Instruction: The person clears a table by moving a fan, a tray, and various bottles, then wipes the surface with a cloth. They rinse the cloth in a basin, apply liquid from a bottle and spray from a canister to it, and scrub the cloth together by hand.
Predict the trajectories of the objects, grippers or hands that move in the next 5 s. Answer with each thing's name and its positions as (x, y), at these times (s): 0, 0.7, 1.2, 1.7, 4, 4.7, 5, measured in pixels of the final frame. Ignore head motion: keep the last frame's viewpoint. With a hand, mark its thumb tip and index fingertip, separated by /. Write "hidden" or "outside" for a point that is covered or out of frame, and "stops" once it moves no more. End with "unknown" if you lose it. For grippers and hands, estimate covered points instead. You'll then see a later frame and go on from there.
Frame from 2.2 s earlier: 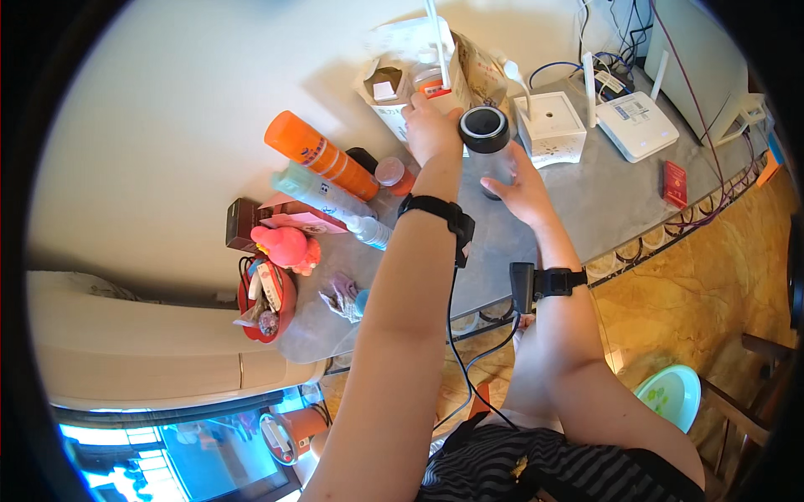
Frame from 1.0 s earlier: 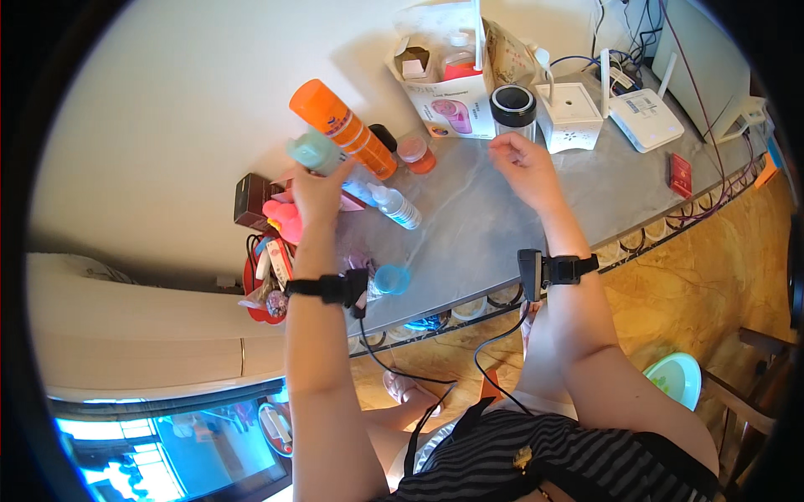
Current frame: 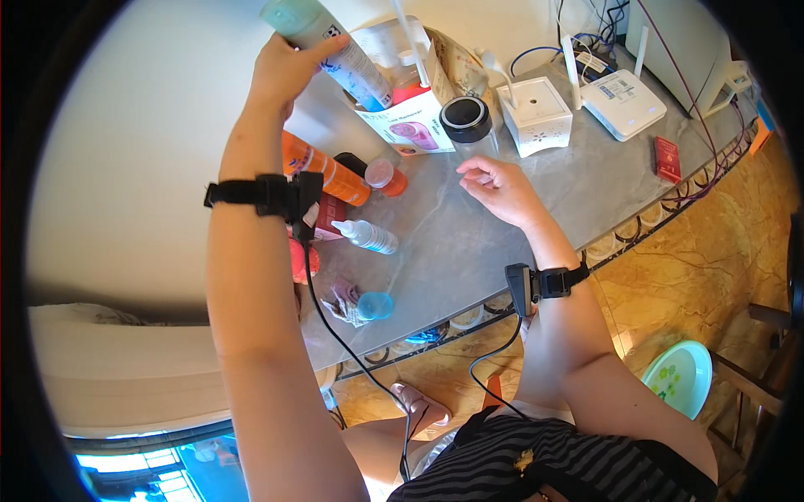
light blue spray can with green cap: (333, 53) (282, 169) (312, 209) (308, 198) stops
clear squeeze bottle with blue and white label: (369, 236) (369, 236) (369, 236) (369, 236) (377, 93) (383, 100) (375, 101)
white nozzle cap: (344, 227) (344, 227) (344, 227) (344, 227) (364, 80) (376, 88) (369, 92)
left hand: (344, 42)/(319, 38) (288, 156)/(272, 144) (331, 200)/(315, 190) (315, 206)/(286, 201) (397, 99)/(356, 104) (390, 97)/(371, 97) (388, 114)/(356, 107)
right hand: (464, 183)/(463, 172) (468, 184)/(467, 173) (428, 212)/(426, 201) (422, 214)/(422, 201) (452, 207)/(452, 194) (459, 202)/(458, 189) (450, 201)/(451, 186)

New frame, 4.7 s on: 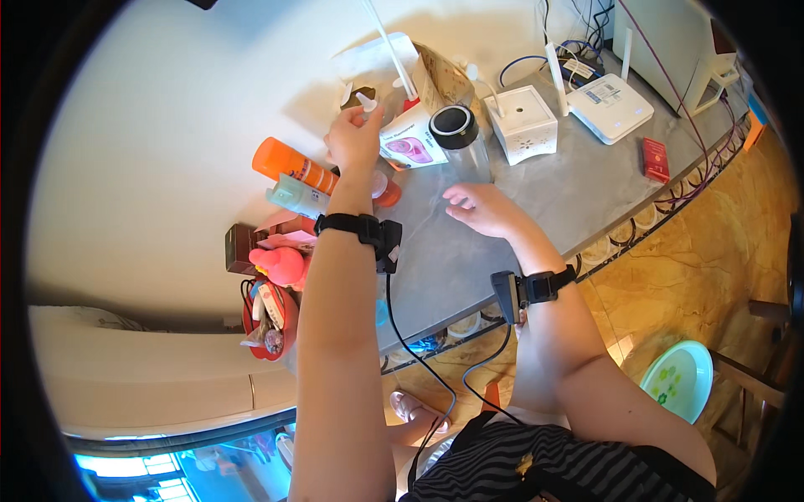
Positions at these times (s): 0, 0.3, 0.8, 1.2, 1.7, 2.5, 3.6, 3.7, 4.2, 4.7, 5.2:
light blue spray can with green cap: (304, 200) (304, 200) (304, 200) (304, 200) (304, 200) (304, 200) (309, 204) (309, 204) (338, 175) (336, 167) (340, 185)
small orange jar with clear lid: (384, 190) (384, 190) (376, 185) (382, 189) (389, 195) (384, 182) (375, 169) stops
left hand: (382, 110)/(365, 110) (381, 126)/(350, 120) (411, 200)/(392, 181) (386, 174)/(362, 151) (385, 141)/(367, 136) (399, 189)/(366, 194) (366, 211)/(335, 220) (365, 209)/(335, 217) (383, 187)/(356, 198) (391, 180)/(361, 200) (348, 348)/(334, 335)
right hand: (449, 209)/(449, 197) (442, 209)/(442, 194) (428, 214)/(437, 174) (413, 185)/(442, 145) (407, 189)/(424, 156) (424, 193)/(429, 164) (438, 206)/(438, 175) (438, 206)/(439, 175) (440, 203)/(441, 174) (444, 203)/(442, 174) (378, 294)/(360, 263)

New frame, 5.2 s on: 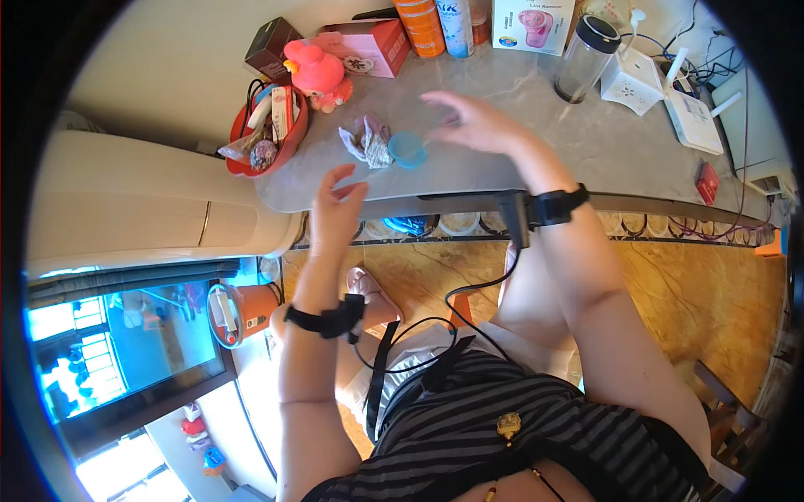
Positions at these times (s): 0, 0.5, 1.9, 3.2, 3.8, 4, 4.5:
small translucent blue cup: (407, 151) (439, 145) hidden hidden hidden hidden hidden
purple-grey cloth: (367, 141) (367, 141) (367, 141) (360, 160) (499, 161) (425, 167) (594, 157)
left hand: (367, 183)/(353, 164) (364, 181)/(355, 160) (235, 322)/(237, 328) (276, 170)/(282, 164) (300, 159)/(308, 149) (336, 150)/(342, 136) (500, 152)/(501, 126)
right hand: (434, 136)/(427, 98) (442, 159)/(441, 125) (478, 238)/(477, 220) (372, 200)/(370, 160) (457, 178)/(494, 142) (394, 200)/(410, 156) (545, 162)/(579, 140)

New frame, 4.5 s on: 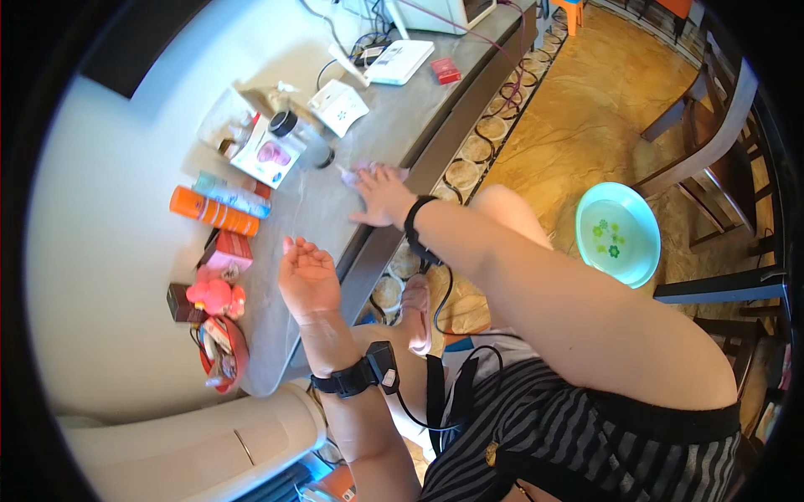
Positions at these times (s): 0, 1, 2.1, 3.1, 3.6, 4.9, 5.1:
purple-grey cloth: (368, 174) (422, 116) (635, 249) (642, 209) (642, 209) (633, 234) (633, 230)
turquoise plastic basin: (617, 235) (617, 235) (617, 235) (606, 248) (588, 256) (594, 250) (594, 250)
left hand: (294, 246)/(290, 235) (407, 132)/(406, 127) (600, 169)/(600, 164) (628, 151)/(626, 152) (622, 150)/(622, 152) (609, 215)/(603, 222) (607, 211)/(613, 229)
right hand: (358, 212)/(360, 177) (431, 146)/(425, 127) (629, 242)/(631, 234) (561, 272)/(563, 268) (541, 279)/(543, 275) (627, 241)/(624, 238) (636, 233)/(635, 226)

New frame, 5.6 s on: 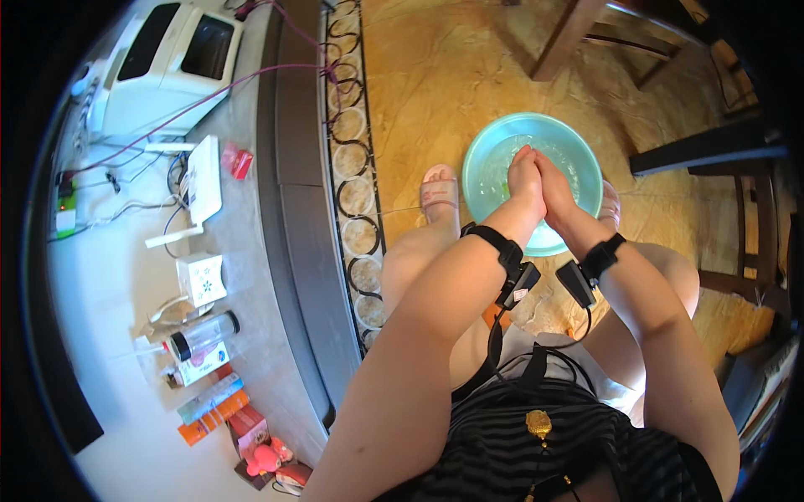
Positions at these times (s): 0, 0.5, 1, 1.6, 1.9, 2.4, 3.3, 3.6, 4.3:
purple-grey cloth: hidden hidden hidden (536, 168) (541, 167) (550, 170) (565, 175) (572, 169) (573, 187)
left hand: (525, 146)/(532, 145) (532, 144)/(536, 141) (534, 130)/(526, 141) (485, 114)/(502, 123) (495, 112)/(514, 121) (561, 114)/(527, 92) (200, 405)/(206, 429) (201, 407)/(207, 429) (181, 403)/(174, 412)
right hand: (538, 149)/(522, 152) (544, 158)/(534, 158) (535, 153)/(526, 141) (538, 147)/(533, 159) (544, 141)/(541, 158) (547, 138)/(541, 136) (583, 134)/(570, 132) (590, 130)/(575, 128) (593, 142)/(578, 142)

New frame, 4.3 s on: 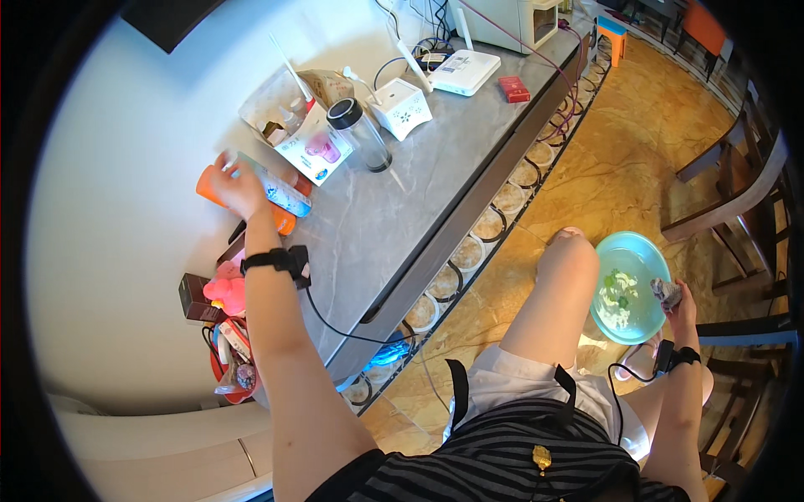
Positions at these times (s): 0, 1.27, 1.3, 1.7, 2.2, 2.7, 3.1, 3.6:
clear squeeze bottle with blue and white label: hidden (253, 88) (267, 81) (644, 219) (680, 249) (671, 265) (669, 276) (652, 286)
white nozzle cap: hidden (212, 66) (218, 51) (658, 170) (692, 231) (688, 266) (685, 274) (679, 285)
purple-grey cloth: (666, 294) (666, 297) (669, 295) (664, 276) (673, 300) (681, 311) (680, 315) (679, 319)
left hand: (239, 158)/(219, 158) (222, 57)/(224, 59) (237, 44)/(245, 45) (658, 170)/(659, 177) (685, 272)/(682, 253) (664, 272)/(669, 256) (659, 288)/(664, 276) (647, 302)/(650, 297)
right hand: (683, 283)/(674, 278) (680, 278)/(673, 282) (681, 274)/(675, 279) (659, 259)/(660, 237) (671, 275)/(674, 263) (684, 260)/(680, 281) (681, 270)/(683, 287) (670, 286)/(672, 292)

